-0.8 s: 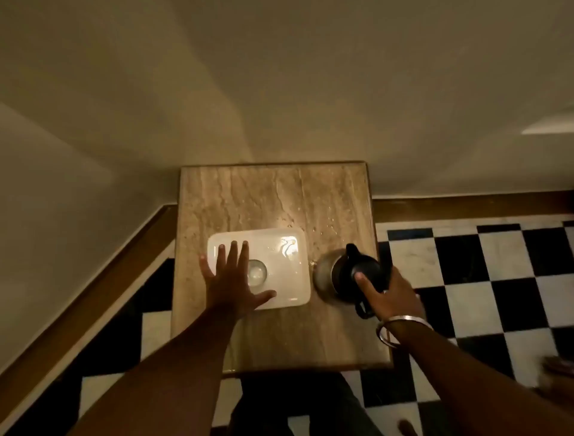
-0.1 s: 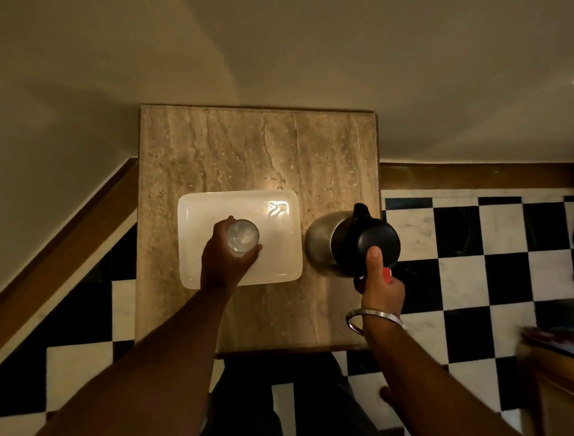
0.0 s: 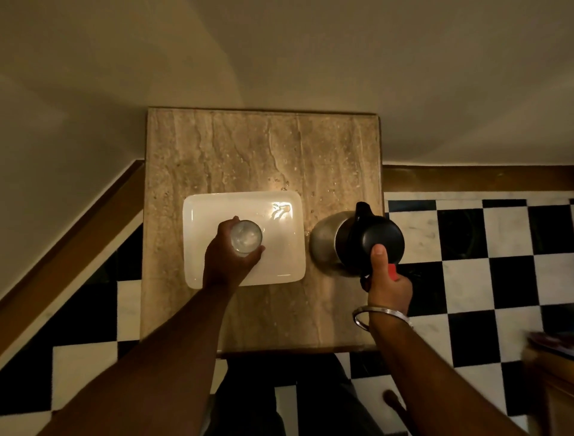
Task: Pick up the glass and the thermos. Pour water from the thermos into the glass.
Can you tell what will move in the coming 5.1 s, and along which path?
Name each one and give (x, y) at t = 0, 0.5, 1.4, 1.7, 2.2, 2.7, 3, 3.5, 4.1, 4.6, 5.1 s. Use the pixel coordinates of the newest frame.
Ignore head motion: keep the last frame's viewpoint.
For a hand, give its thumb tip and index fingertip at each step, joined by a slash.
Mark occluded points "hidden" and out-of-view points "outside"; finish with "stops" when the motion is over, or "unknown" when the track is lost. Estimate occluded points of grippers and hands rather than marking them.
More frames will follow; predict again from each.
steel thermos with black lid: (356, 244) (386, 264) hidden hidden hidden hidden hidden hidden hidden hidden hidden
left hand: (267, 247)/(237, 218) (263, 258)/(233, 220) unknown
right hand: (375, 248)/(365, 277) (404, 266)/(417, 293) unknown

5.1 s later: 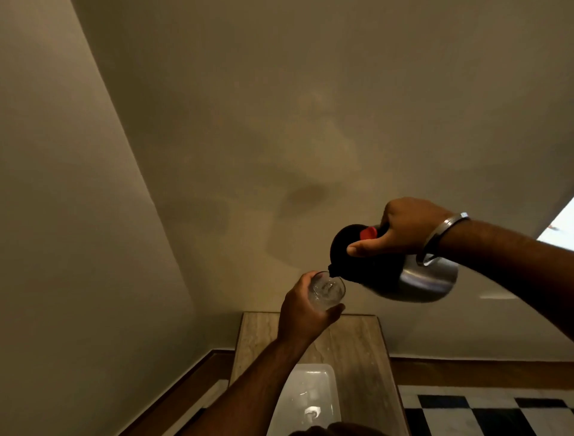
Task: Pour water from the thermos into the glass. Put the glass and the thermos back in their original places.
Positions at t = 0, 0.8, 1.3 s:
clear drinking glass: (326, 290) (298, 325) (302, 364)
steel thermos with black lid: (393, 265) (362, 333) (388, 361)
left hand: (347, 306)/(320, 273) (316, 340)/(295, 311) (317, 377)/(299, 351)
right hand: (352, 253)/(398, 245) (378, 307)/(387, 342) (402, 360)/(402, 387)

